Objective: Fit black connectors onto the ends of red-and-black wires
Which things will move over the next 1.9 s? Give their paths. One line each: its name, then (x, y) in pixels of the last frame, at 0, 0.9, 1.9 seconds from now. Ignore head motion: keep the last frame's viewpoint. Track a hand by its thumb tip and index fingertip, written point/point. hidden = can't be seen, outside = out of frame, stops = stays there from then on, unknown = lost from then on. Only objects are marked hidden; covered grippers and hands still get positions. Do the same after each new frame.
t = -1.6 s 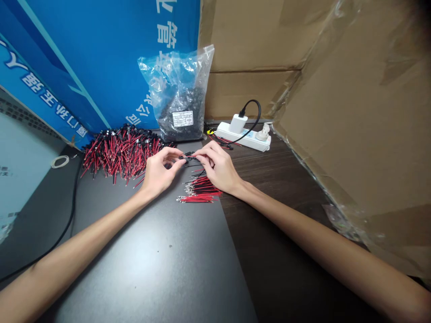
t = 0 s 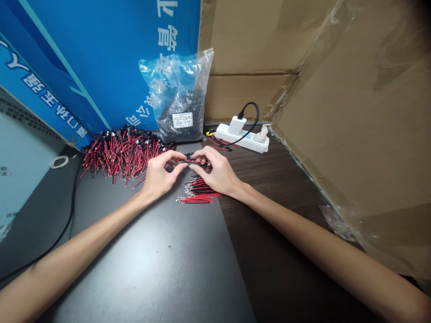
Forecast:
left hand: (187, 164)/(187, 160) (187, 164)/(187, 161) (188, 169)/(191, 170)
right hand: (192, 166)/(192, 160) (196, 160)/(195, 151) (192, 169)/(193, 158)

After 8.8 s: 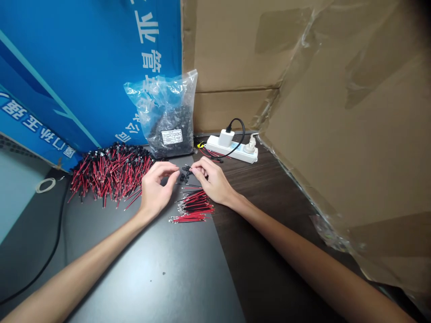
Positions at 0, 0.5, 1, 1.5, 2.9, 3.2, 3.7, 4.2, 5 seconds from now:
small black connector: (180, 170) (179, 172) (181, 174) (182, 176) (182, 179) (181, 179) (183, 178) stops
red-and-black wire pair: (193, 169) (188, 177) (189, 178) stops
left hand: (179, 173)/(180, 171) (181, 175)/(179, 167) (184, 179)/(180, 170) (185, 179)/(181, 173) (184, 183)/(182, 177) (186, 183)/(182, 177) (187, 181)/(182, 175) (189, 183)/(183, 173) (185, 181)/(183, 175)
right hand: (192, 169)/(191, 173) (191, 175)/(191, 182) (190, 177)/(191, 184) (188, 175)/(189, 181) stops

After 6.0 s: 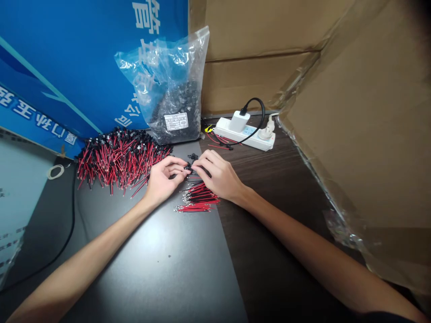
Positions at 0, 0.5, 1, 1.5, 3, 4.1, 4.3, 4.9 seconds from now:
left hand: (190, 174)/(186, 165) (190, 174)/(187, 165) (192, 170)/(187, 159) (192, 168)/(188, 158) (193, 174)/(183, 156) (193, 173)/(186, 159) stops

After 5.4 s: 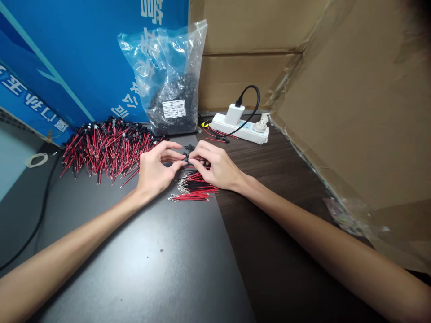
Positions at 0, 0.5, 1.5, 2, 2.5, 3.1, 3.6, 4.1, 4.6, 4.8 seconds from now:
left hand: (189, 162)/(182, 149) (188, 163)/(184, 148) (187, 165)/(185, 153) (188, 160)/(181, 151) (185, 156)/(180, 146) (188, 159)/(180, 149) (190, 161)/(179, 152) (189, 164)/(181, 155) (172, 154)/(166, 143) (165, 152)/(164, 144)
right hand: (191, 160)/(190, 164) (191, 161)/(190, 165) (193, 160)/(190, 166) (188, 157)/(189, 157) (189, 156)/(190, 155) (193, 158)/(191, 162) (192, 158)/(191, 164) (191, 161)/(190, 166) (190, 165)/(189, 166) (186, 167)/(190, 168)

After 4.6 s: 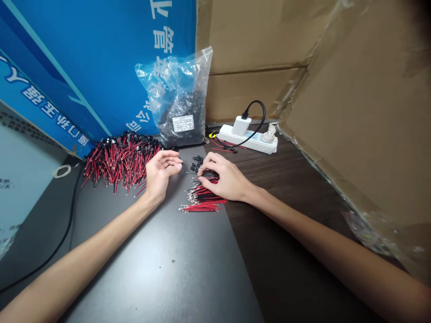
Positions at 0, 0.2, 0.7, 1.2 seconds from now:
right hand: (201, 176)/(201, 177) (197, 177)/(201, 179) (197, 181)/(203, 183) (201, 163)/(204, 167)

